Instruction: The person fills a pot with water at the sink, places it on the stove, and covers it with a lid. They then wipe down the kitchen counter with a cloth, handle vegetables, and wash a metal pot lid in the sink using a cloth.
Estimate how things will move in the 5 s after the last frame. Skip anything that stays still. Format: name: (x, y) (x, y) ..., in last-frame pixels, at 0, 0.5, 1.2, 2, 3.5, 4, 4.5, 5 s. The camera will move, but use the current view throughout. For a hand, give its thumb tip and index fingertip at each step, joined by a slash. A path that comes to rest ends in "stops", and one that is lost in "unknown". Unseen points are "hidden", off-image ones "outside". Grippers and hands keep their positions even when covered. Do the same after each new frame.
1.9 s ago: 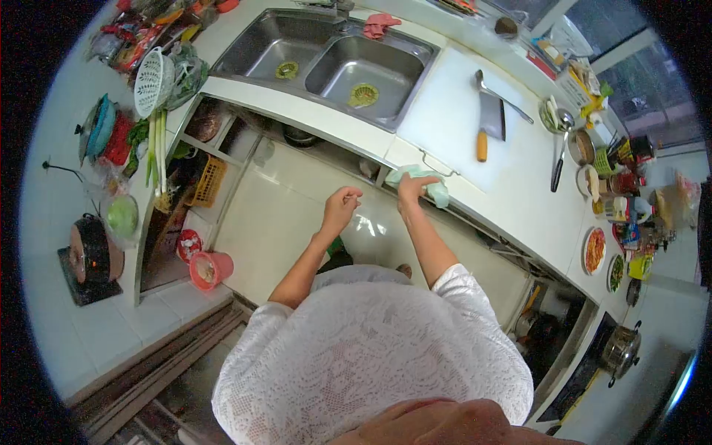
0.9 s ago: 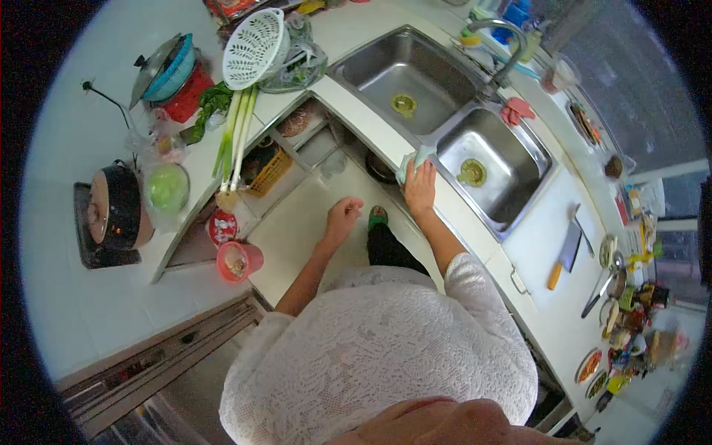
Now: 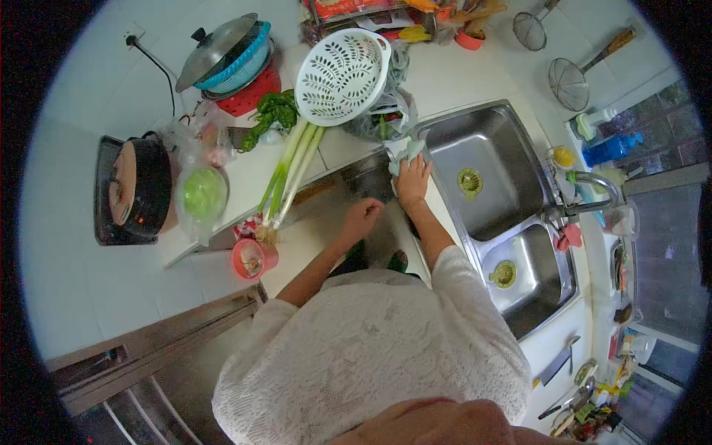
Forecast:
light green cloth: (407, 154) (462, 189) (478, 276) (407, 146) (418, 96) (418, 96) hidden hidden
white plastic colander: (342, 77) (342, 77) (342, 77) (342, 77) (274, 127) (230, 149) (222, 148) (214, 143)
metal pot lid with black knob: (216, 50) (216, 50) (216, 50) (216, 50) (216, 50) (216, 50) (244, 42) (247, 45)
clear bag of green vegetables: (396, 65) (396, 65) (396, 65) (396, 65) (356, 68) (335, 70) (335, 70) hidden
left hand: (377, 208)/(379, 204) (371, 196)/(375, 194) (427, 224)/(433, 221) (353, 198)/(357, 197) (282, 183)/(280, 170) (236, 200)/(241, 191) (240, 192)/(244, 186) (232, 182)/(235, 179)
right hand: (400, 172)/(408, 155) (461, 187)/(471, 181) (478, 283)/(483, 277) (397, 164)/(401, 148) (366, 87)/(374, 78) (281, 120)/(281, 106) (270, 29)/(271, 11) (231, 31)/(237, 16)

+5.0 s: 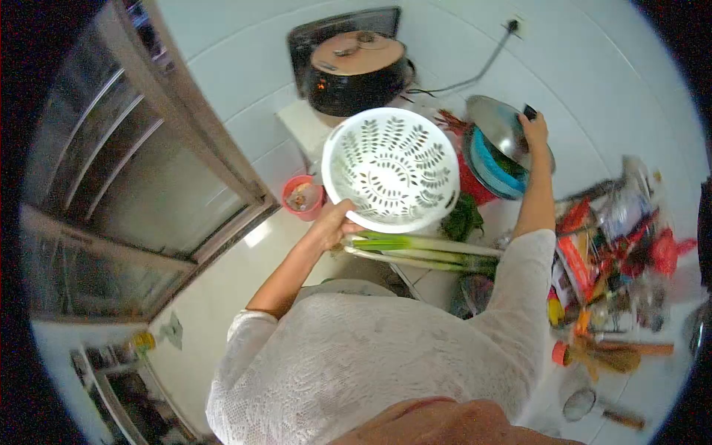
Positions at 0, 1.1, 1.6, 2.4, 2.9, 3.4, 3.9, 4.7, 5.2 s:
white plastic colander: (390, 169) (391, 168) (394, 169) (388, 170) (386, 170) (403, 163) (465, 152) stops
metal pot lid with black knob: (506, 131) (515, 145) (517, 138) (505, 130) (504, 129) (555, 115) (516, 111) (497, 108) (496, 109)
blue plastic basket: (494, 167) (494, 167) (506, 171) (487, 164) (484, 161) (518, 155) (489, 151) (477, 137) (477, 138)
left hand: (355, 206)/(360, 200) (359, 204)/(363, 198) (358, 205)/(364, 199) (349, 204)/(357, 201) (344, 201)/(353, 198) (353, 195)/(363, 188) (453, 149)/(455, 150) (456, 133)/(462, 136) (419, 157)/(423, 152)
right hand: (519, 115)/(536, 112) (530, 125)/(546, 123) (551, 188)/(561, 196) (535, 169)/(532, 181) (535, 173)/(532, 179) (586, 189)/(584, 191) (551, 175)/(545, 182) (522, 153)/(514, 165) (516, 177)/(512, 180)

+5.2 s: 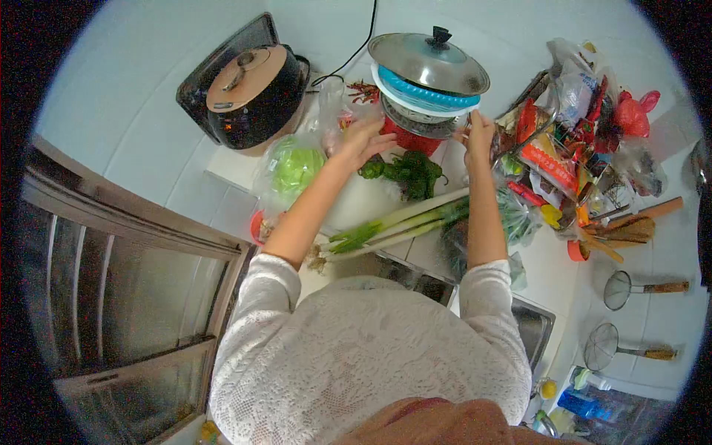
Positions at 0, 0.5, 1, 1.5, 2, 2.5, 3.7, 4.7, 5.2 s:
metal pot lid with black knob: (429, 62) (429, 62) (429, 62) (429, 62) (429, 62) (429, 62) (429, 62) (435, 30) (388, 20)
cabbage in clear plastic bag: (297, 168) (297, 168) (297, 168) (278, 170) (267, 171) (259, 171) (315, 153) stops
handful of green peppers: (419, 172) (419, 172) (419, 172) (419, 172) (419, 172) (419, 172) (417, 167) (455, 156) (496, 141)
left hand: (381, 123)/(382, 119) (268, 193)/(263, 183) (266, 211)/(250, 201) (272, 199)/(244, 186) (281, 216)/(283, 207) (267, 223)/(268, 208) (385, 160)/(383, 131) (398, 35)/(399, 22) (332, 31)/(330, 16)
right hand: (472, 111)/(468, 117) (425, 181)/(424, 181) (404, 188)/(403, 186) (408, 211)/(410, 206) (376, 214)/(378, 210) (287, 210)/(286, 203) (419, 178)/(439, 164) (456, 170)/(474, 161) (505, 157)/(521, 139)

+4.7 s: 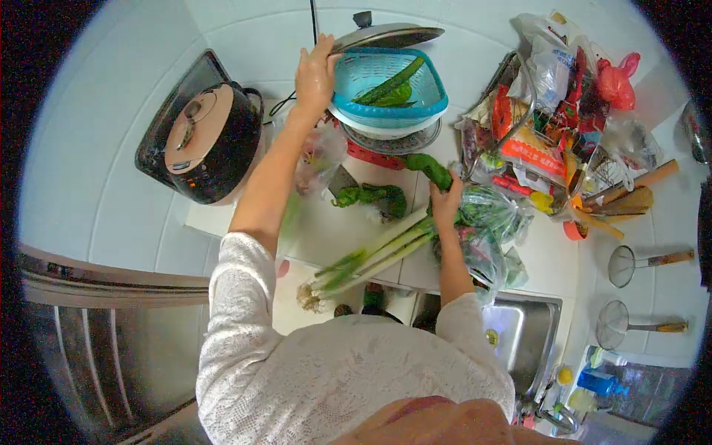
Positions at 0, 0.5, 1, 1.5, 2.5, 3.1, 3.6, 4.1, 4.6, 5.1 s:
metal pot lid with black knob: (380, 36) (323, 40) (301, 51) (304, 54) (310, 43) (340, 36) (396, 77) (400, 77) (415, 80) (410, 80)
handful of green peppers: (429, 170) (469, 157) (400, 88) stops
handful of green peppers: (370, 198) (370, 198) (370, 198) (362, 193) (417, 65) (375, 79) stops
left hand: (337, 57)/(335, 41) (259, 77)/(253, 59) (251, 89)/(245, 71) (261, 98)/(254, 80) (251, 101)/(241, 84) (266, 93)/(264, 75) (361, 109)/(375, 86) (358, 103)/(354, 81) (359, 99)/(358, 82) (356, 109)/(330, 79)
right hand: (433, 185)/(451, 172) (482, 171)/(498, 148) (428, 77)/(451, 62) (375, 198)/(379, 179) (444, 81)/(450, 66) (434, 82)/(438, 72) (465, 148)/(464, 142) (437, 174)/(437, 166) (448, 151)/(454, 145) (412, 51)/(435, 40)

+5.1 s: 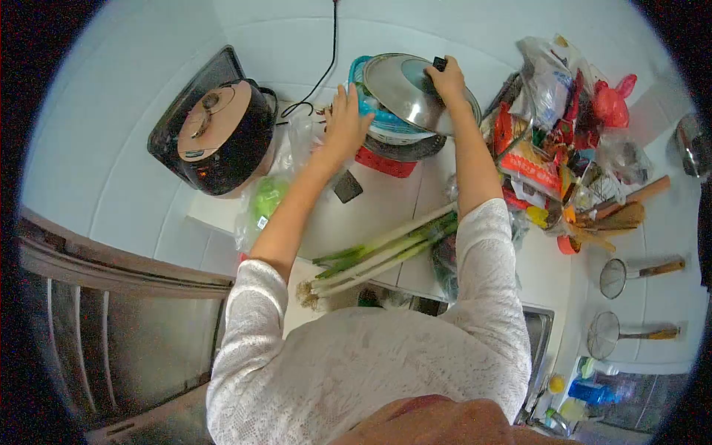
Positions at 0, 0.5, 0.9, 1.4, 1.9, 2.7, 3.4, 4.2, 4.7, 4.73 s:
metal pot lid with black knob: (421, 93) (476, 87) (534, 314) outside outside outside (456, 381) (484, 349) stops
left hand: (371, 116)/(350, 86) (363, 115)/(340, 92) (427, 257)/(431, 221) outside outside outside (429, 350)/(431, 341) (484, 344)/(484, 339) (495, 346)/(496, 345) (495, 347)/(496, 346)
right hand: (426, 67)/(447, 58) (511, 83)/(506, 83) (538, 347)/(527, 334) outside outside outside (477, 394)/(485, 401) (501, 349)/(507, 357) (490, 354)/(498, 358) (489, 354)/(496, 358)

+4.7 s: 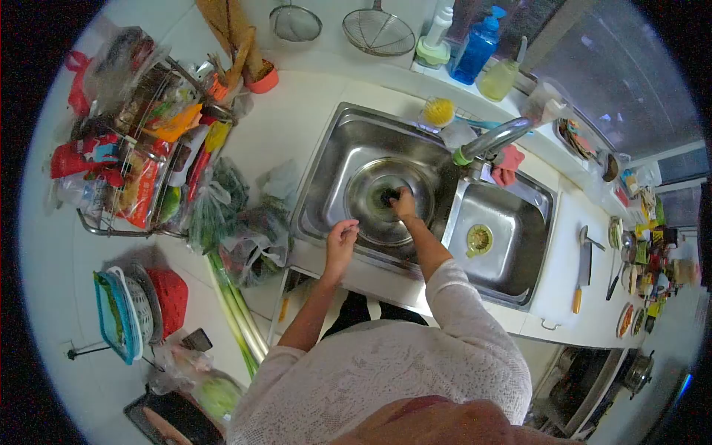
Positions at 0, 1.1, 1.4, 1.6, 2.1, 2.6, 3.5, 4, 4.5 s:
grey dishcloth: (458, 136) (440, 158) (429, 177) (452, 175) (551, 132) (497, 56) (469, 41) (466, 39) (543, 83)
left hand: (355, 228)/(356, 223) (390, 230)/(392, 222) (392, 231)/(393, 224) (383, 221)/(385, 213) (411, 114)/(410, 102) (489, 15)/(484, 7) (507, 13)/(506, 11) (504, 15)/(503, 14) (421, 48)/(427, 49)
right hand: (390, 199)/(397, 189) (455, 157)/(467, 150) (447, 180)/(458, 178) (474, 183)/(479, 185) (577, 156)/(582, 144) (530, 48)/(522, 43) (502, 29)/(491, 25) (500, 27)/(489, 23) (577, 84)/(563, 77)

